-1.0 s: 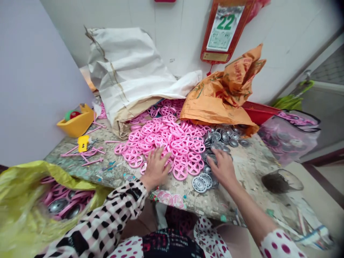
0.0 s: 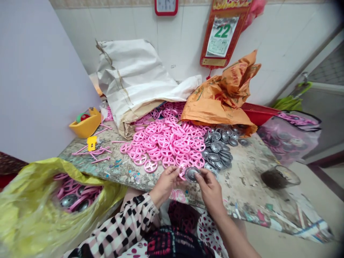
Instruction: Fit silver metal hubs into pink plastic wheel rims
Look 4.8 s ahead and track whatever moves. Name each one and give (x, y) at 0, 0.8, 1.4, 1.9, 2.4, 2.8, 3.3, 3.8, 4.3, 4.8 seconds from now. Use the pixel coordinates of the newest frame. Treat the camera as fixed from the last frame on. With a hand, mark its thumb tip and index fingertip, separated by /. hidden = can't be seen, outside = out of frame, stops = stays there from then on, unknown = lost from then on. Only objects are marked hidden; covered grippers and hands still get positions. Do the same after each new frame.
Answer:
pink plastic wheel rim: (183, 173) (191, 186) (188, 182) (192, 188) (204, 197) (197, 200) (205, 201) hidden hidden hidden
silver metal hub: (192, 174) (191, 188) (187, 181) (192, 187) (204, 197) (197, 205) (204, 205) hidden hidden hidden
pink plastic wheel rim: hidden (183, 162) (183, 162) (183, 162) (183, 162) (183, 162) (183, 162) (183, 162) (183, 161) (192, 170)
left hand: (183, 169)/(181, 171) (193, 185)/(189, 183) (185, 179)/(182, 178) (192, 186)/(188, 182) (205, 199)/(202, 187) (202, 205)/(198, 197) (200, 201)/(197, 191) (182, 183)/(183, 180) (193, 173)/(197, 173) (191, 171)/(188, 171)
right hand: (198, 173)/(197, 170) (193, 184)/(193, 183) outside outside unknown

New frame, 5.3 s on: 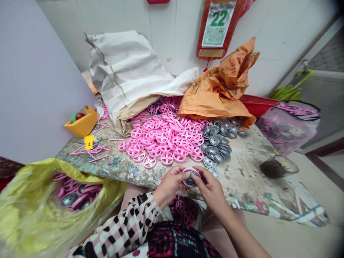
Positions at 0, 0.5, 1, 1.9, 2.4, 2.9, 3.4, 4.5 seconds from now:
pink plastic wheel rim: (191, 176) (190, 183) hidden hidden hidden hidden hidden hidden
silver metal hub: (190, 178) (190, 186) hidden hidden hidden hidden hidden hidden
pink plastic wheel rim: (167, 158) (167, 158) (167, 157) (185, 171) (187, 180) (189, 207) hidden hidden
silver metal hub: (212, 173) (212, 173) (212, 173) (195, 172) (188, 183) (189, 210) hidden hidden
pink plastic wheel rim: (149, 161) (149, 161) (149, 161) (149, 161) (149, 161) (149, 161) (162, 167) (175, 175)
left hand: (192, 174)/(188, 173) (194, 182)/(188, 181) (168, 170)/(171, 166) (181, 170)/(180, 169) (189, 178)/(185, 176) (165, 176)/(167, 173) (161, 173)/(161, 175) (173, 177)/(174, 167)
right hand: (195, 176)/(193, 168) (193, 182)/(193, 179) (198, 204)/(194, 200) (198, 172)/(198, 165) (191, 178)/(188, 175) (192, 204)/(189, 203) (209, 171)/(207, 165) (208, 171)/(210, 163)

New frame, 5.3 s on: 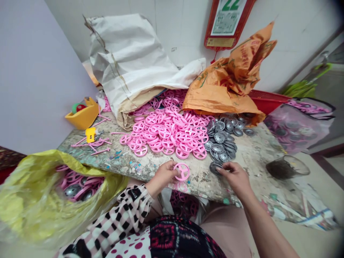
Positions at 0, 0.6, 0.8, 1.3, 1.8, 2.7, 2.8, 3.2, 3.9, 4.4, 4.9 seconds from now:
pink plastic wheel rim: (181, 172) (188, 170) (187, 172) (190, 176) hidden hidden hidden hidden hidden hidden hidden
silver metal hub: (217, 168) (203, 166) (188, 174) (190, 179) hidden hidden hidden hidden hidden hidden hidden
pink plastic wheel rim: (182, 153) (182, 153) (182, 153) (182, 153) (182, 153) (186, 164) (188, 168) (189, 176) hidden hidden hidden
silver metal hub: hidden hidden (209, 164) (209, 164) (209, 164) (195, 165) (189, 171) (189, 179) hidden hidden hidden
pink plastic wheel rim: hidden hidden hidden (169, 149) (169, 149) (169, 149) (169, 149) (169, 149) (169, 149) (170, 152) (186, 160)
silver metal hub: hidden hidden hidden hidden hidden hidden hidden hidden (224, 160) (220, 162) (209, 162)
left hand: (182, 173)/(180, 168) (185, 168)/(184, 168) (188, 168)/(185, 169) (191, 173)/(188, 174) (179, 165)/(182, 162) (184, 162)/(180, 162) (187, 167)/(184, 164) (191, 174)/(185, 171) (177, 161)/(181, 155) (177, 161)/(179, 162) (183, 160)/(181, 160)
right hand: (217, 167)/(222, 169) (204, 165)/(206, 166) (191, 172)/(191, 167) (191, 174)/(192, 172) (203, 178)/(202, 172) (201, 165)/(200, 159) (194, 169)/(193, 162) (191, 175)/(191, 170) (220, 164)/(219, 160) (219, 164)/(220, 159) (213, 162)/(215, 159)

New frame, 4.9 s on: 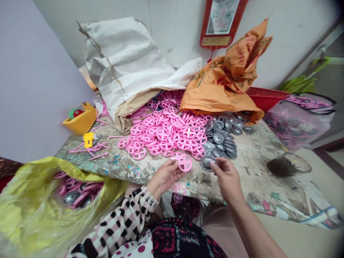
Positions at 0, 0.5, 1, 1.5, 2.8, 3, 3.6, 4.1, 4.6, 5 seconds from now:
pink plastic wheel rim: (184, 163) (190, 176) (188, 211) hidden hidden hidden hidden hidden hidden hidden
silver metal hub: (207, 164) (190, 179) hidden hidden hidden hidden hidden hidden hidden hidden
pink plastic wheel rim: (176, 158) (176, 158) (176, 158) (180, 163) (187, 183) (186, 185) hidden hidden hidden hidden
silver metal hub: hidden (215, 161) (215, 161) (217, 161) (190, 182) (189, 186) hidden hidden hidden hidden
pink plastic wheel rim: hidden hidden hidden hidden (166, 152) (166, 152) (167, 151) (176, 162) (190, 175) (190, 181)
silver metal hub: hidden hidden hidden hidden hidden hidden (220, 153) (218, 164) (189, 177) (190, 182)
left hand: (181, 163)/(179, 162) (191, 173)/(187, 172) (175, 169)/(177, 164) (178, 169)/(179, 170) (193, 178)/(190, 178) (191, 180)/(188, 179) (165, 159)/(167, 155) (175, 166)/(174, 166) (190, 173)/(186, 171) (192, 178)/(187, 176)
right hand: (212, 163)/(214, 161) (191, 175)/(191, 170) (200, 186)/(198, 180) (215, 161)/(223, 161) (194, 178)/(193, 174) (192, 182)/(191, 179) (217, 157)/(215, 152) (219, 159)/(222, 160) (193, 173)/(196, 169) (193, 177)/(192, 176)

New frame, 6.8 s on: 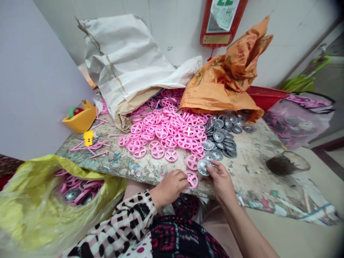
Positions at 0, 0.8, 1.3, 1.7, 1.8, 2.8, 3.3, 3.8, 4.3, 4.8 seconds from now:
silver metal hub: (204, 167) (190, 180) (190, 183) (189, 185) (190, 187) hidden hidden hidden hidden hidden
pink plastic wheel rim: (171, 156) (171, 156) (171, 156) (171, 156) (171, 156) (173, 157) (178, 164) (188, 177) (192, 204) hidden
silver metal hub: hidden (210, 158) (210, 158) (210, 158) (210, 158) (209, 159) (208, 166) (188, 179) (192, 206) hidden
left hand: (188, 186)/(189, 188) (187, 185)/(186, 179) (188, 184)/(188, 180) (191, 185)/(188, 180) (191, 185)/(189, 178) (170, 163)/(172, 164) (175, 164)/(172, 165) (189, 173)/(185, 173) (186, 177)/(185, 171) (190, 170)/(192, 169)
right hand: (207, 165)/(210, 162) (192, 179)/(191, 174) (192, 179)/(191, 178) (192, 178)/(191, 178) (192, 181)/(190, 182) (208, 161)/(207, 153) (210, 163)/(212, 161) (190, 175)/(191, 171) (201, 187)/(199, 183) (219, 158)/(228, 157)

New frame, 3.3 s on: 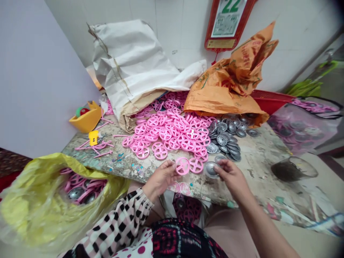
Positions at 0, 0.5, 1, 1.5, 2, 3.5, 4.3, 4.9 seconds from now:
pink plastic wheel rim: (182, 166) (191, 179) (195, 207) hidden hidden hidden hidden hidden
silver metal hub: (212, 169) (191, 181) (195, 209) hidden hidden hidden hidden hidden
pink plastic wheel rim: hidden hidden hidden hidden (201, 155) (201, 155) (194, 171) (193, 172)
left hand: (179, 165)/(175, 166) (193, 176)/(189, 175) (189, 179)/(188, 173) (193, 172)/(195, 172) (195, 172)/(192, 162) (195, 177)/(191, 174) (191, 172)/(190, 170) (191, 172)/(190, 170)
right hand: (213, 165)/(216, 164) (194, 177)/(194, 173) (204, 190)/(203, 186) (223, 161)/(231, 161) (221, 162)/(227, 160) (206, 169)/(202, 167) (208, 163)/(205, 161) (218, 153)/(218, 150)

